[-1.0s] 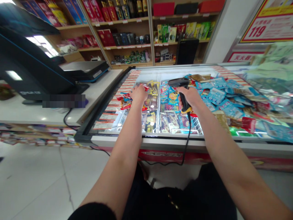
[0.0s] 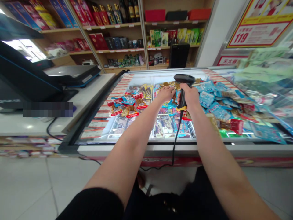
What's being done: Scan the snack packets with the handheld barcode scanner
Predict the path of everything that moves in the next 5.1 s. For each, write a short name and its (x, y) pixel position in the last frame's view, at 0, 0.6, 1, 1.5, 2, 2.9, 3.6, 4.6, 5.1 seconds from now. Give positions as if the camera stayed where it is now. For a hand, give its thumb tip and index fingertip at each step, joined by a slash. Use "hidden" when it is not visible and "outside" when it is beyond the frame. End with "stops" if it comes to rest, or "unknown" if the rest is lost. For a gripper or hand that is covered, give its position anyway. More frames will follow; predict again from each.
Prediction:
black handheld barcode scanner: (184, 87) (181, 89) (180, 90) (178, 91) (172, 94) (167, 98) (168, 98) (172, 94) (173, 93)
red snack packet: (140, 100) (140, 100) (126, 97) (129, 100) (129, 100) (129, 100) (129, 100) hidden hidden
gold snack packet: (165, 91) (162, 95) (160, 95) (163, 93) (159, 95) (149, 90) (149, 90) (131, 99) (120, 105)
right hand: (181, 85)/(180, 90) (178, 87)/(178, 91) (176, 88)/(177, 91) (175, 89)/(176, 93) (168, 93)/(171, 97) (163, 99)/(167, 104) (163, 100)/(167, 105) (168, 94)/(171, 98) (169, 92)/(172, 97)

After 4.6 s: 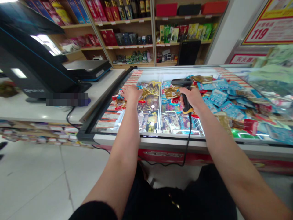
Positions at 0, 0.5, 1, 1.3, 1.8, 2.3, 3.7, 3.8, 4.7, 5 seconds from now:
black handheld barcode scanner: (184, 90) (185, 90) (187, 89) (187, 89) (183, 91) (179, 94) (179, 94) (179, 94) (188, 88) (188, 88)
gold snack packet: (144, 93) (135, 98) (139, 96) (139, 96) (139, 96) (139, 96) (139, 96) (139, 96) hidden hidden
gold snack packet: (171, 92) (171, 92) (173, 91) (170, 89) (162, 86) (160, 84) (160, 85) (160, 85) (144, 91) (145, 91)
left hand: (140, 91)/(137, 89) (152, 89)/(148, 89) (173, 95)/(163, 92) (167, 93)/(163, 92) (158, 89)/(156, 88) (157, 88)/(155, 87) (157, 88)/(154, 87) (157, 87)/(154, 87) (136, 91)/(135, 89) (142, 89)/(140, 87)
right hand: (179, 90)/(182, 94) (181, 88)/(183, 93) (183, 88)/(185, 93) (182, 88)/(185, 92) (179, 91)/(181, 95) (174, 95)/(177, 99) (174, 96)/(176, 100) (174, 96)/(177, 100) (184, 87)/(185, 92) (184, 87)/(185, 92)

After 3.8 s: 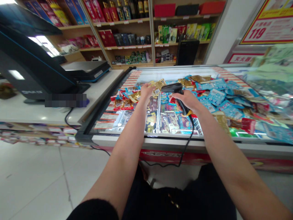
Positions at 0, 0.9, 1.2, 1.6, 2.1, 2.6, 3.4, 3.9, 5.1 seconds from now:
black handheld barcode scanner: (177, 94) (186, 88) (186, 88) (186, 88) (185, 89) (181, 90) (180, 91) (179, 92) (176, 92)
gold snack packet: (157, 86) (143, 92) (143, 91) (138, 94) (138, 94) (138, 94) (138, 94) (138, 94) hidden
red snack packet: (173, 101) (173, 101) (173, 101) (176, 95) (170, 95) (161, 88) (159, 87) (158, 87) (138, 90)
left hand: (155, 88)/(153, 87) (135, 92)/(134, 89) (140, 90)/(138, 87) (176, 96)/(174, 93) (169, 98)/(166, 95) (160, 94)/(156, 91) (159, 93)/(155, 91) (159, 93)/(155, 91) (135, 91)/(134, 88)
right hand: (172, 96)/(175, 100) (182, 87)/(183, 92) (182, 87)/(183, 92) (182, 87)/(184, 92) (181, 88)/(182, 93) (176, 89)/(180, 95) (175, 91)/(178, 97) (175, 91)/(177, 99) (172, 92)/(174, 99)

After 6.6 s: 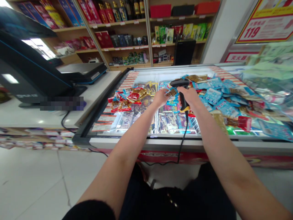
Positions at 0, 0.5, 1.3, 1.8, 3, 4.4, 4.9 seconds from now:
black handheld barcode scanner: (181, 90) (179, 91) (174, 94) (174, 94) (173, 92) hidden (192, 79)
blue snack packet: (172, 93) (160, 89) (157, 86) (157, 86) (134, 85) (133, 91) (133, 91)
gold snack packet: (219, 120) (219, 120) (219, 120) (219, 120) (219, 120) (219, 120) (202, 112)
left hand: (167, 97)/(169, 92) (159, 93)/(159, 92) (156, 90)/(155, 90) (155, 91)/(154, 90) (130, 85)/(130, 83) (191, 105)/(191, 95) unknown
right hand: (177, 88)/(179, 93) (174, 90)/(177, 95) (170, 96)/(174, 101) (169, 97)/(174, 102) (168, 92)/(172, 97) unknown

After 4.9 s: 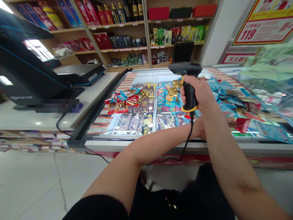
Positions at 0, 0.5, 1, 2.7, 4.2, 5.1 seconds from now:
black handheld barcode scanner: (188, 81) (184, 82) (181, 84) (166, 95) stops
blue snack packet: hidden hidden (164, 89) (147, 89) (148, 88) (128, 90)
gold snack packet: (199, 115) (185, 107) (174, 101) (162, 107) stops
right hand: (183, 75)/(182, 84) (179, 78)/(181, 85) (177, 81)/(179, 86) (161, 95)/(165, 99) stops

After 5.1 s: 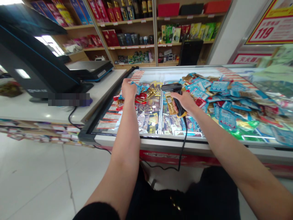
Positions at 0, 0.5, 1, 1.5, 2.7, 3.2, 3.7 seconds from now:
black handheld barcode scanner: (176, 94) (176, 94) (182, 90) (183, 90) (181, 91) stops
blue snack packet: (136, 87) (138, 91) (132, 93) stops
gold snack packet: (172, 105) (172, 105) (175, 106) (172, 97) (159, 88) stops
left hand: (134, 86)/(132, 80) (136, 92)/(133, 89) (175, 105)/(165, 98) (173, 103)/(164, 96) (157, 87)/(157, 87) stops
right hand: (170, 94)/(174, 99) (171, 94)/(175, 99) (178, 89)/(180, 95) (178, 89)/(181, 94) (176, 91)/(180, 97) (175, 92)/(179, 100) (175, 92)/(179, 99)

